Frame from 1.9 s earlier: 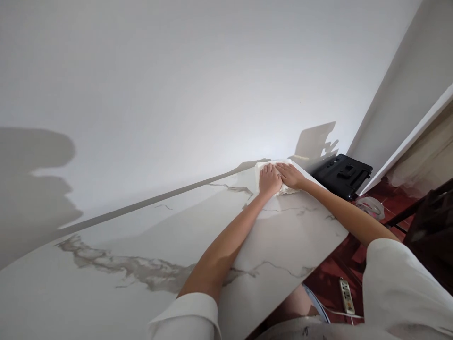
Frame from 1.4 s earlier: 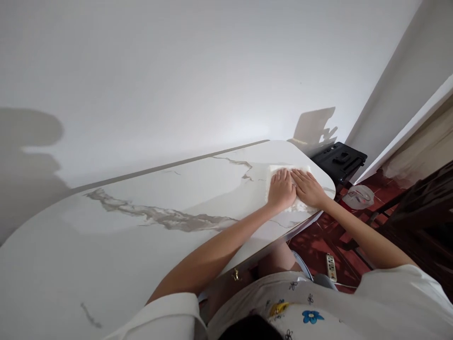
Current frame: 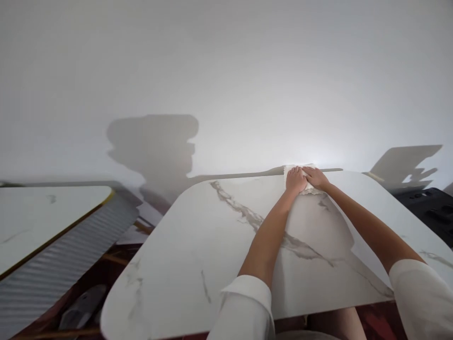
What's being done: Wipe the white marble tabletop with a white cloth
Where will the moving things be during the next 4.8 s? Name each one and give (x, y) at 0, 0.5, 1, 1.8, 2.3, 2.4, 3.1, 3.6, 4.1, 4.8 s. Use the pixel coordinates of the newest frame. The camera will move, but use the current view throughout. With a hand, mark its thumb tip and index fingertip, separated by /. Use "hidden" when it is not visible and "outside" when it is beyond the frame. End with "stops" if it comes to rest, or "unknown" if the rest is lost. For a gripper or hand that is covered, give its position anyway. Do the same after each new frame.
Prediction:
white cloth: (302, 178) (233, 183) (169, 219) (183, 254) (214, 195) (215, 191) (203, 221) (218, 273) (235, 200) (235, 185)
left hand: (301, 175)/(300, 168) (231, 180)/(236, 174) (166, 219)/(175, 209) (180, 249)/(184, 228) (208, 192)/(213, 182) (210, 187)/(214, 177) (196, 219)/(204, 204) (210, 264)/(214, 239) (231, 197)/(234, 186) (230, 184)/(234, 175)
right hand: (305, 175)/(300, 168) (236, 180)/(235, 174) (168, 215)/(167, 206) (186, 247)/(183, 230) (211, 191)/(212, 182) (212, 187)/(214, 178) (198, 219)/(203, 203) (217, 266)/(215, 240) (233, 198)/(234, 186) (232, 184)/(235, 175)

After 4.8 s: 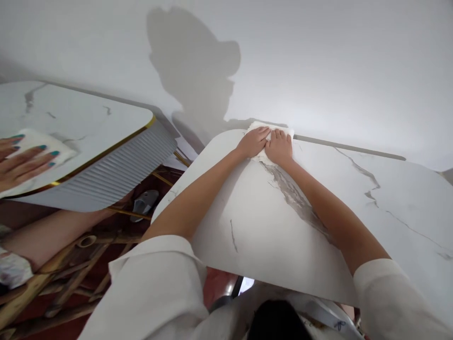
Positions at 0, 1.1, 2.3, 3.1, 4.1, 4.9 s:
white cloth: (270, 143) (259, 217) (276, 145) (286, 234) (300, 147) (297, 229)
left hand: (266, 139)/(272, 130) (257, 213)/(260, 190) (273, 143)/(278, 135) (282, 230)/(286, 205) (299, 142)/(303, 136) (296, 223)/(299, 200)
right hand: (268, 140)/(272, 130) (263, 217)/(260, 194) (277, 145)/(279, 134) (290, 235)/(285, 208) (306, 144)/(304, 134) (303, 229)/(300, 202)

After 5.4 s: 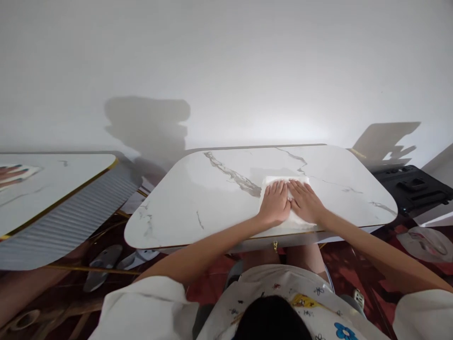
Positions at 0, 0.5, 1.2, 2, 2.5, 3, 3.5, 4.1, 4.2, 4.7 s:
white cloth: (288, 201) (273, 160) (269, 161) (302, 199) (289, 158) (286, 153) (297, 188) (330, 194) (327, 184) (308, 155)
left hand: (286, 198)/(287, 183) (272, 157)/(274, 151) (268, 158)/(270, 151) (300, 196)/(300, 182) (289, 154)/(291, 149) (288, 150)/(289, 145) (297, 187)/(298, 175) (331, 191)/(327, 178) (328, 181)/(325, 170) (309, 150)/(310, 144)
right hand: (290, 198)/(286, 183) (276, 158)/(272, 150) (273, 158)/(270, 151) (305, 196)/(298, 182) (292, 155)/(288, 149) (291, 151)/(288, 144) (300, 188)/(296, 174) (334, 190)/(324, 177) (331, 181)/(322, 169) (312, 152)/(307, 145)

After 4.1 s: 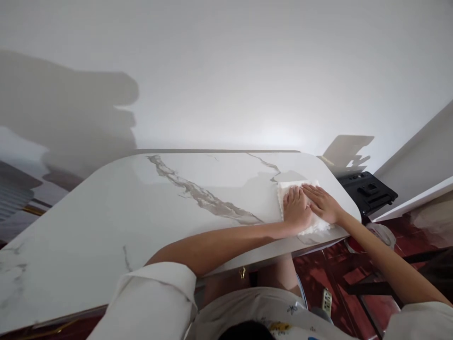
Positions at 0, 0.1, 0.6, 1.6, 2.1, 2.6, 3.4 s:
white cloth: (304, 207) (301, 195) (282, 163) (317, 224) (309, 178) (292, 161) (335, 201)
left hand: (305, 204)/(301, 189) (302, 193)/(299, 180) (284, 158)/(284, 152) (319, 221)/(315, 202) (314, 176)/(310, 166) (296, 159)/(296, 153) (341, 199)/(336, 187)
right hand: (308, 203)/(298, 188) (305, 192)/(296, 180) (286, 160)/(282, 152) (321, 219)/(311, 201) (312, 175)/(306, 167) (297, 161)/(293, 153) (339, 198)/(332, 186)

